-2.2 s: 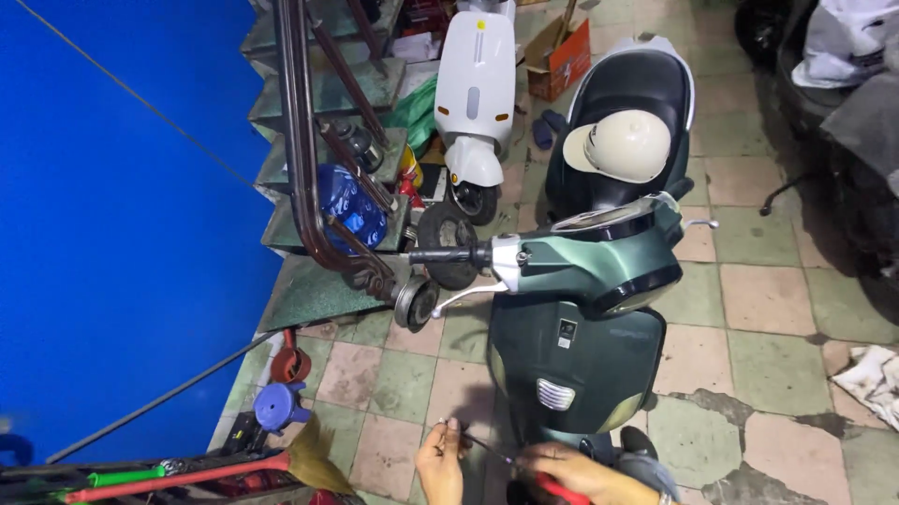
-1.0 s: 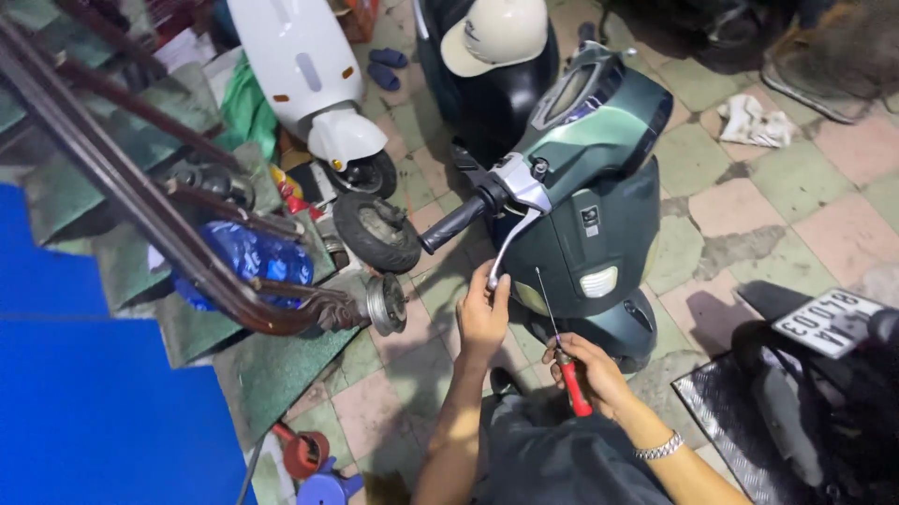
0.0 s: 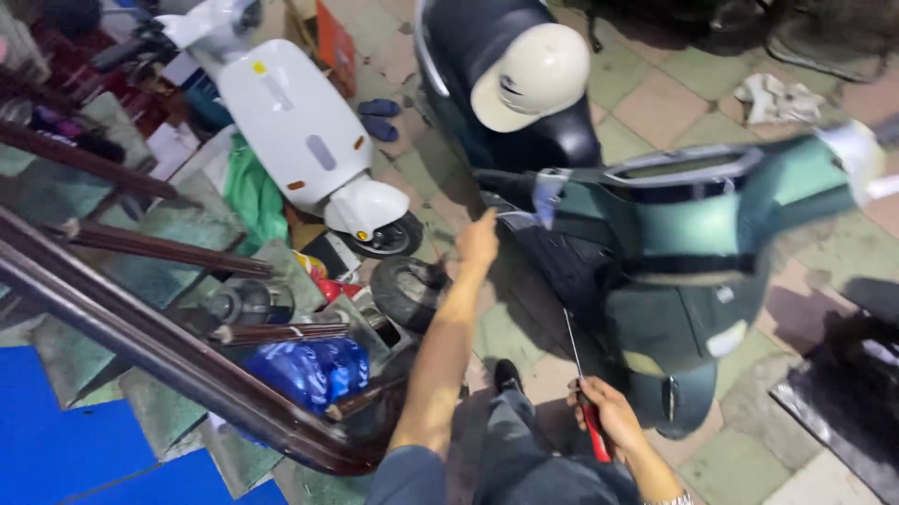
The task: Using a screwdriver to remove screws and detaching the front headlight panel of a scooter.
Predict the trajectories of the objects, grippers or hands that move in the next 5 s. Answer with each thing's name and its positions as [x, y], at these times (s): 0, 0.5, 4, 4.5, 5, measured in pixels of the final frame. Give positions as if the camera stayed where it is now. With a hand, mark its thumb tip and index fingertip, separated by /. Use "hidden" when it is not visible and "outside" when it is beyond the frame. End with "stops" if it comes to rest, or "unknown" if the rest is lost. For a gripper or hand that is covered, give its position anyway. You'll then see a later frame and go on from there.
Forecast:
red-handled screwdriver: [583, 393] [539, 353] hidden hidden [548, 289]
dark green scooter handlebar with headlight housing: [681, 210] [682, 215] [617, 223] stops
left hand: [485, 231]/[494, 209] [490, 200]/[495, 188] [402, 216]/[410, 214] [384, 216]/[394, 214] [488, 262]/[495, 258]
right hand: [581, 380]/[571, 389] [529, 346]/[528, 342] unknown

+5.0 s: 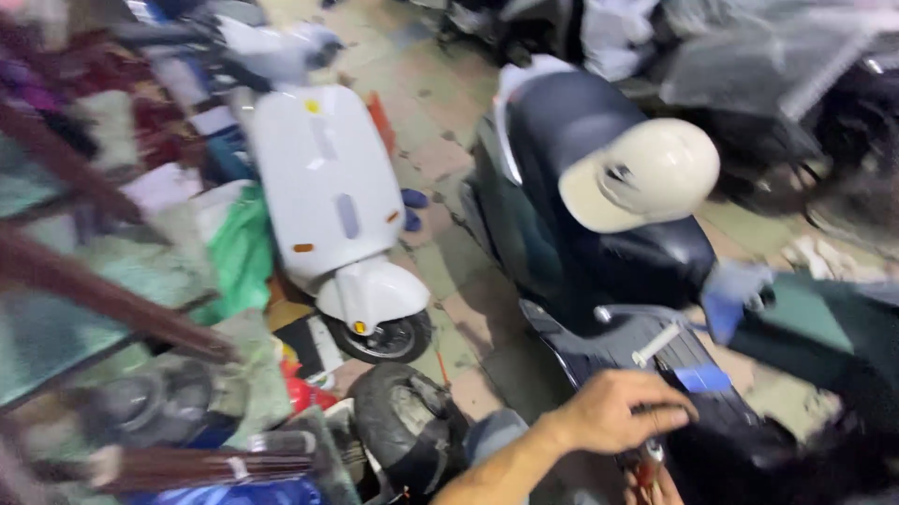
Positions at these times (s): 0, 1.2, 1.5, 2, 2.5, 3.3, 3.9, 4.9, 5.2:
red-handled screwdriver: [650, 457] [757, 402] [756, 401] [757, 401] [757, 403] [770, 412] [771, 418] [760, 423] [768, 411]
left hand: [685, 418]/[691, 412] [794, 399]/[792, 395] [792, 402]/[793, 401] [786, 396]/[787, 399] [780, 399]/[781, 403] [778, 401]/[781, 399] [786, 408]/[785, 403] [792, 417]/[784, 403] [790, 405]/[791, 402]
right hand: [659, 480]/[653, 458] [760, 457]/[744, 431] [755, 455]/[741, 430] [734, 445]/[759, 433] [734, 443]/[761, 432] [751, 439]/[777, 438] [781, 452]/[755, 431] [743, 437]/[768, 439] [769, 424]/[764, 409]

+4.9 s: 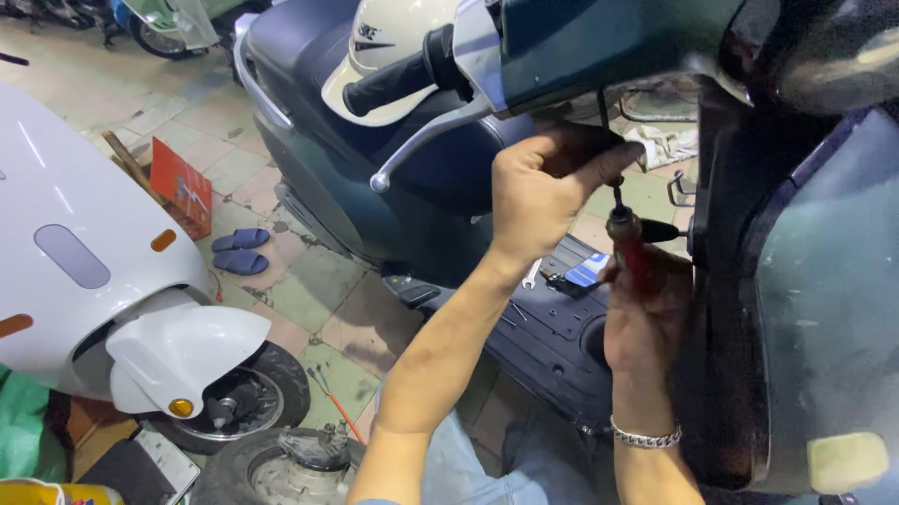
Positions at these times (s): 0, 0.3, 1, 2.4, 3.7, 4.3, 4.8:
red-handled screwdriver: [622, 222] [616, 185] [609, 186] [594, 205] [599, 196] [607, 194] [608, 196]
left hand: [638, 152]/[620, 145] [631, 148]/[631, 145] [614, 154]/[616, 157] [593, 171]/[602, 148] [590, 151]/[595, 126] [598, 160]/[599, 129] [610, 159]/[607, 142]
right hand: [624, 272]/[652, 256] [628, 208]/[614, 193] [625, 199]/[602, 191] [595, 216]/[571, 220] [594, 204]/[586, 206] [607, 206]/[599, 204] [609, 204]/[597, 199]

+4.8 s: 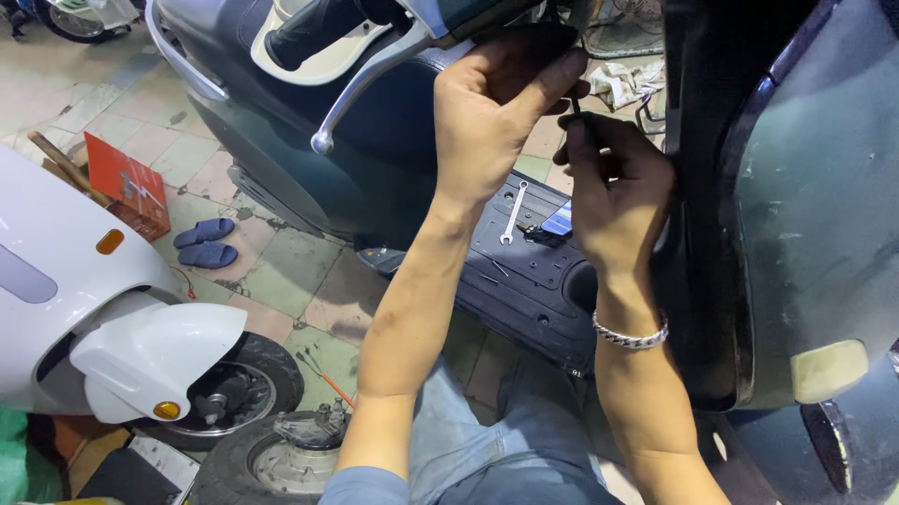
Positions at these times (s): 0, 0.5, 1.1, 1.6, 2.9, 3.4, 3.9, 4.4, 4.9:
red-handled screwdriver: [577, 114] [574, 112] [575, 120] [564, 119] [561, 301] [559, 198] [578, 125] [575, 55] [583, 88]
left hand: [576, 65]/[571, 47] [565, 57]/[569, 51] [568, 75]/[575, 55] [559, 79]/[563, 60] [635, 380]/[639, 378] [514, 190]/[516, 169] [570, 39]/[568, 51] [560, 28]/[551, 43] [560, 50]/[559, 8]
right hand: [579, 125]/[566, 122] [584, 126]/[556, 129] [589, 133]/[562, 130] [561, 129]/[553, 126] [563, 297]/[555, 302] [558, 207]/[548, 211] [589, 191]/[574, 186] [603, 121]/[585, 97] [610, 148]/[607, 120]

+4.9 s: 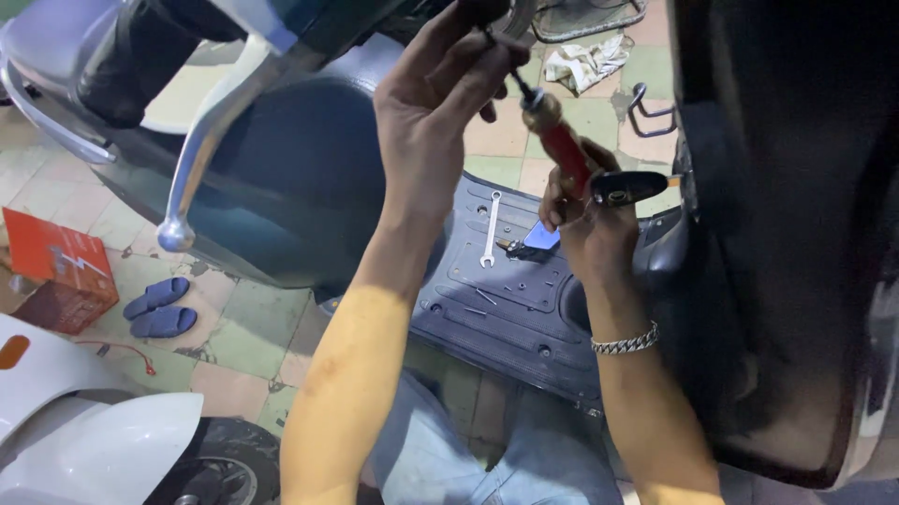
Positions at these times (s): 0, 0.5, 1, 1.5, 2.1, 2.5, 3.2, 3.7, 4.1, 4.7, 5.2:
red-handled screwdriver: [539, 109] [574, 85] [558, 65] [555, 72] [546, 85] [549, 76] [552, 81] [542, 92] [535, 95] [542, 95] [537, 85]
left hand: [496, 67]/[482, 6] [538, 40]/outside [525, 28]/[517, 4] [520, 34]/[516, 6] [513, 44]/[501, 11] [521, 33]/outside [589, 108]/[558, 84] [580, 114]/[552, 84] [562, 121]/[542, 85] [560, 117]/[542, 78] [556, 119]/[537, 70]
right hand: [588, 177]/[578, 141] [625, 157]/[584, 137] [628, 128]/[577, 119] [627, 128]/[572, 133] [609, 136]/[546, 151] [617, 131]/[552, 144] [548, 150]/[592, 109] [570, 164]/[562, 157] [590, 154]/[537, 151] [561, 155]/[547, 163] [578, 149]/[552, 148]

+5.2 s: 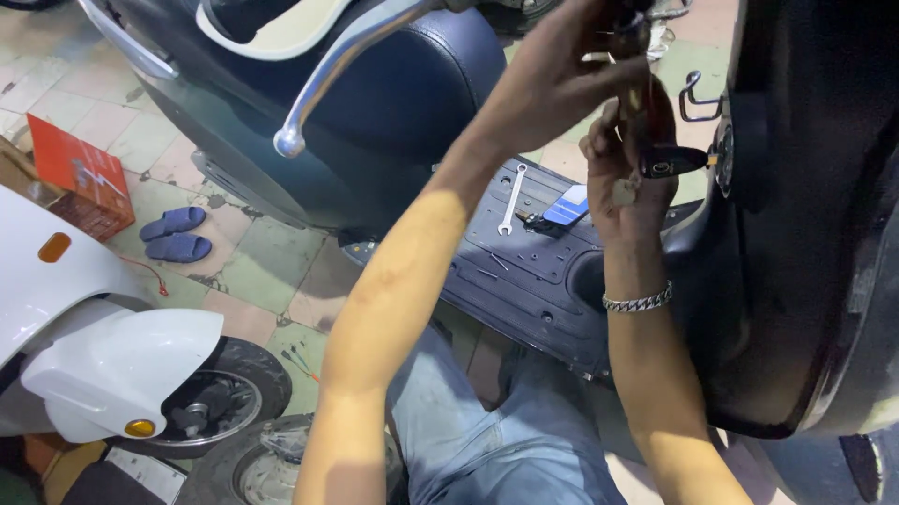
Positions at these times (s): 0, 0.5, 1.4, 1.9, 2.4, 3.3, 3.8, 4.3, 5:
red-handled screwdriver: [632, 35] [632, 37] [629, 35] [629, 37] [631, 39] [631, 32] [621, 44] [624, 71] [577, 268]
left hand: [649, 68]/[643, 16] [634, 77]/[636, 4] [642, 73]/[639, 14] [648, 72]/[638, 10] [650, 77]/[638, 27] [654, 80]/[639, 20] [651, 82]/[626, 27] [618, 36]/outside [510, 174]/[505, 164]
right hand: [651, 107]/[627, 103] [667, 97]/[621, 99] [671, 95]/[613, 98] [666, 94]/[624, 109] [658, 94]/[634, 85] [650, 102]/[640, 85] [652, 108]/[629, 80] [651, 120]/[611, 121] [597, 289]/[599, 280]

